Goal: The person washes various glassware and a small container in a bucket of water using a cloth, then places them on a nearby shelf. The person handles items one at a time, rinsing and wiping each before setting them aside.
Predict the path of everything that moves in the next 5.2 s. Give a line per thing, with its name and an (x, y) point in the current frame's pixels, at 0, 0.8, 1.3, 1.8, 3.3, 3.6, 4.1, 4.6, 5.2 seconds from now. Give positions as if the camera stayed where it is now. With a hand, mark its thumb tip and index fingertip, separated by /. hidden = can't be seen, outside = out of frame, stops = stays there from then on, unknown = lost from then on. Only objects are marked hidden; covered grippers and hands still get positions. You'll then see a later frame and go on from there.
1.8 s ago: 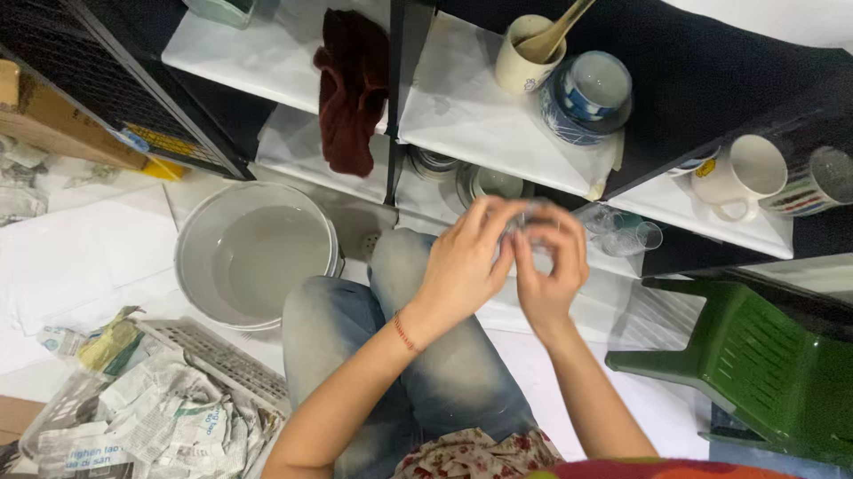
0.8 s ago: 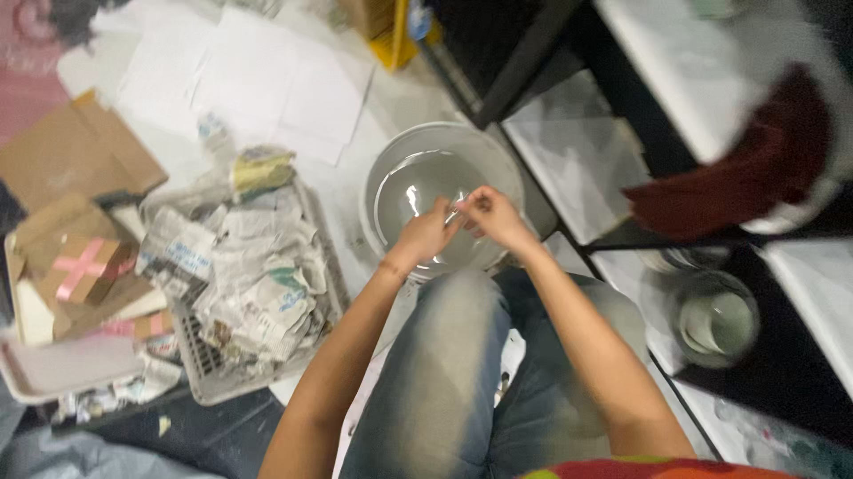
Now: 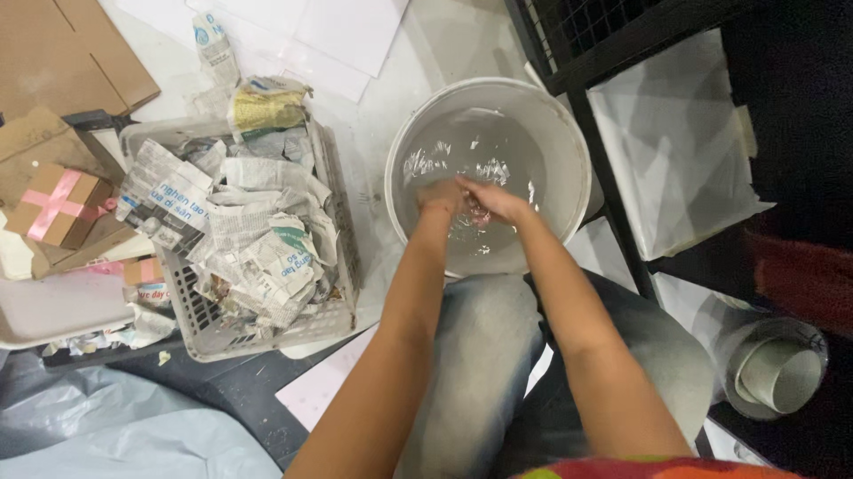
small clear glass vase: (472, 210) (473, 184) (472, 196) (464, 181) (463, 175) (483, 196) (555, 200) (566, 209) hidden
dark red cloth: (804, 277) (804, 277) (804, 277) (804, 277) (804, 277) (804, 277) (804, 277) (796, 241) (547, 207)
left hand: (474, 201)/(464, 196) (462, 164)/(465, 165) (455, 157)/(453, 163) (454, 164)/(459, 169) (466, 193)/(447, 166) (482, 175)/(476, 170) (538, 173)/(553, 152) (567, 189)/(567, 151) (551, 211)/(556, 165)
right hand: (462, 179)/(459, 193) (491, 159)/(487, 170) (470, 183)/(469, 204) (471, 156)/(466, 171) (473, 156)/(466, 164) (492, 214)/(494, 175) (757, 283)/(754, 256) (817, 308)/outside (668, 145)/(726, 102)

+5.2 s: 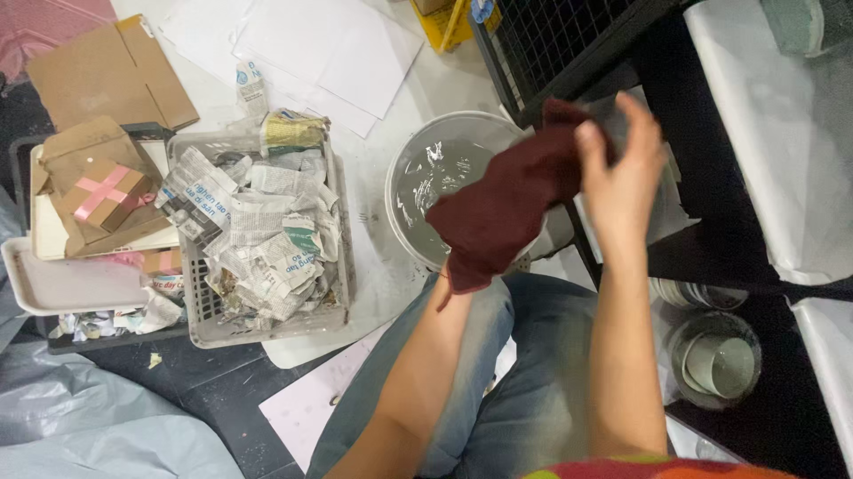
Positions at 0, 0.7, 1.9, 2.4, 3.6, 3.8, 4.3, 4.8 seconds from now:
dark red cloth: (513, 197) (569, 192) (532, 202) (539, 224) (548, 196) (522, 198) (546, 200) (561, 238)
left hand: (516, 196)/(520, 167) (555, 242)/(541, 167) (536, 219)/(531, 203) (556, 260)/(544, 262) (553, 217)/(543, 188) (535, 207)/(517, 185) (539, 206)/(519, 167) (558, 243)/(565, 203)
right hand: (584, 126)/(616, 101) (591, 165)/(581, 154) (554, 183)/(567, 193) (545, 197)/(546, 198) (554, 189)/(580, 195) (563, 209)/(580, 195) (617, 179)/(619, 182) (601, 161)/(594, 167)

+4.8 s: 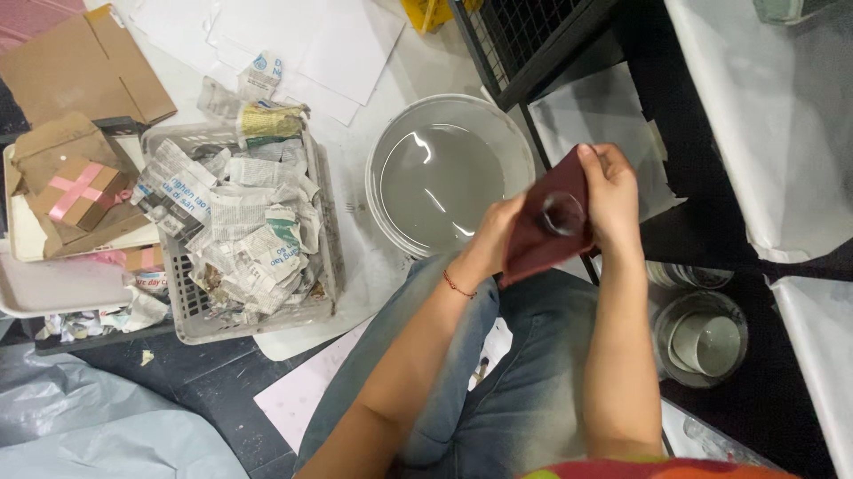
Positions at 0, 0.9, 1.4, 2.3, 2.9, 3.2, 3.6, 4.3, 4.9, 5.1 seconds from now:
small clear glass vase: (561, 213) (504, 176) (473, 159) (519, 182) (495, 186) (491, 192) (495, 193) (507, 205) (493, 203) (477, 204)
dark red cloth: (549, 226) (518, 218) (564, 190) (519, 225) (503, 221) (499, 242) (506, 225) (503, 239) (504, 240) (500, 229)
left hand: (545, 233)/(551, 191) (505, 185)/(521, 168) (489, 166)/(477, 142) (502, 192)/(510, 142) (460, 157)/(474, 156) (454, 158)/(463, 175) (445, 156)/(463, 173) (477, 166)/(478, 181) (460, 156)/(468, 159) (448, 152)/(459, 165)
right hand: (588, 146)/(581, 152) (530, 190)/(534, 171) (674, 167)/(668, 155) (537, 217)/(510, 184) (508, 209)/(502, 185) (495, 218)/(480, 194) (542, 215)/(539, 191) (511, 211)/(512, 196) (497, 210)/(513, 201) (490, 227)/(506, 204)

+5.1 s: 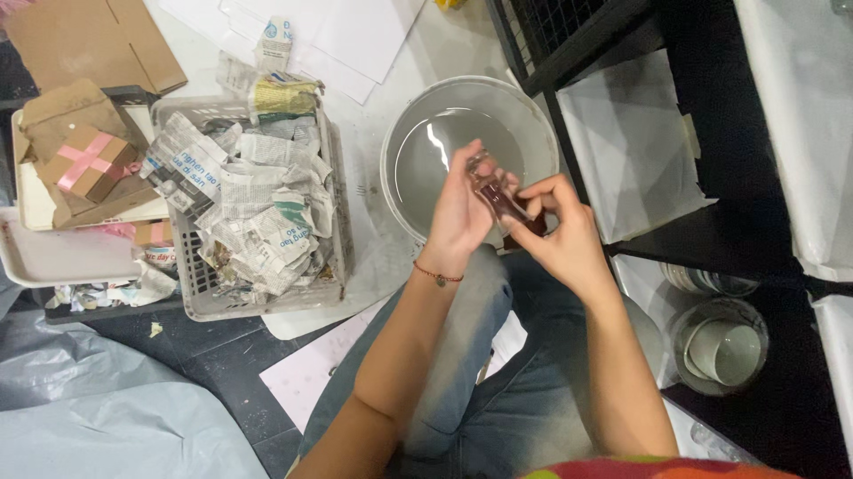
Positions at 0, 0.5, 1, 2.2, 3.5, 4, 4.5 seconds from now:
small clear glass vase: (497, 196) (482, 209) (483, 198) (474, 240) (503, 159) (517, 188) (685, 250)
dark red cloth: (520, 224) (510, 232) (514, 223) (486, 293) (520, 172) (547, 218) (682, 302)
left hand: (470, 139)/(480, 154) (446, 142)/(448, 155) (451, 148)/(452, 164) (399, 195)/(414, 203) (513, 167)/(515, 141) (503, 159)/(534, 147) (699, 232)/(689, 204)
right hand: (509, 221)/(528, 197) (509, 224)/(518, 182) (497, 215)/(518, 204) (479, 247)/(493, 280) (523, 198)/(531, 168) (520, 232)/(524, 216) (705, 262)/(768, 258)

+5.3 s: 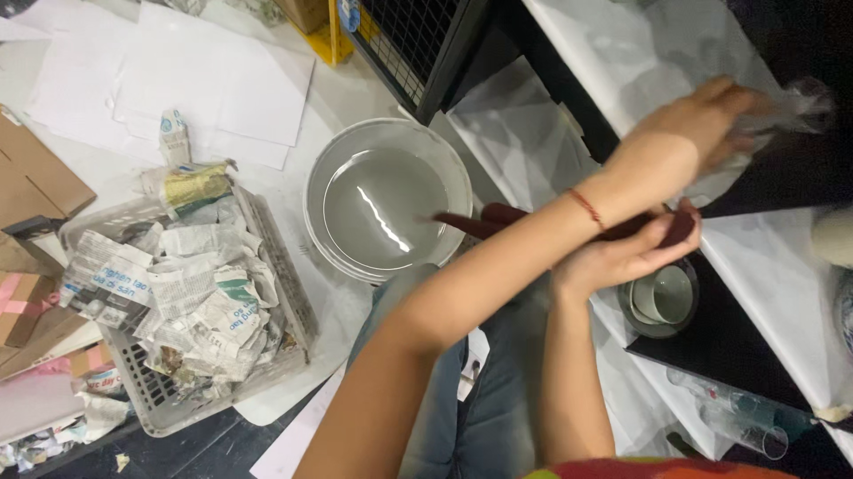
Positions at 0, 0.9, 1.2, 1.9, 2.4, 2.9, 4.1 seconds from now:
small clear glass vase: (780, 117) (747, 136) (747, 136) (755, 128) (512, 151) (570, 115) hidden
dark red cloth: (586, 229) (515, 278) (494, 262) (630, 228) (525, 216) (475, 211) (596, 392)
left hand: (749, 136)/(769, 86) (494, 280)/(497, 256) (474, 255)/(481, 229) (636, 234)/(634, 215) (511, 198)/(504, 158) (524, 171)/(510, 144) (599, 409)/(593, 346)
right hand: (667, 218)/(686, 199) (576, 276)/(579, 249) (520, 287)/(533, 256) (809, 114)/(801, 112) (529, 142)/(534, 138) (590, 101)/(588, 98) (638, 409)/(635, 399)

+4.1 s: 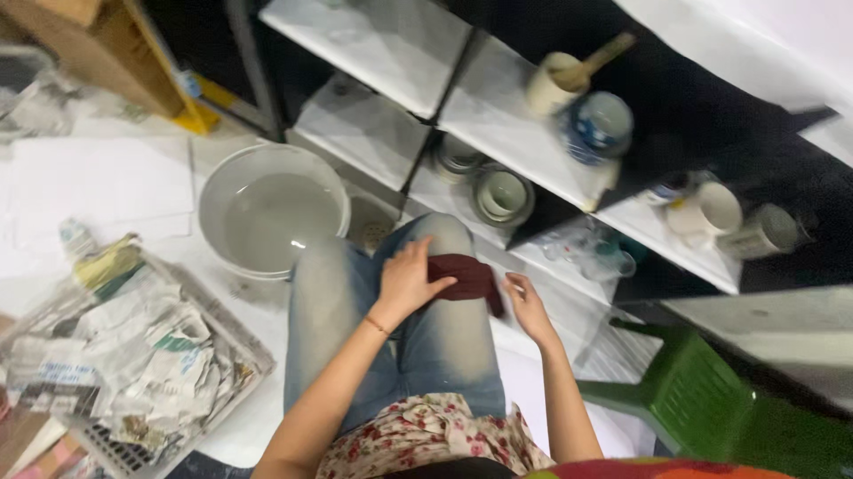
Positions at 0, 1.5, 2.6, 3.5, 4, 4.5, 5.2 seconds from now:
dark red cloth: (462, 279) (413, 311) stops
small clear drinking glass: hidden (555, 264) (270, 232) (290, 257) (311, 253) stops
left hand: (452, 282)/(428, 240) (535, 307)/(541, 271) (261, 219)/(278, 223) (269, 255)/(281, 252) (293, 231)/(302, 245) (298, 257)/(299, 259) (287, 242)/(300, 245)
right hand: (508, 281)/(510, 278) (566, 275)/(570, 277) (273, 218)/(275, 220) (286, 258)/(284, 246) (305, 252)/(311, 255) (315, 251)/(321, 253) (304, 251)/(319, 257)

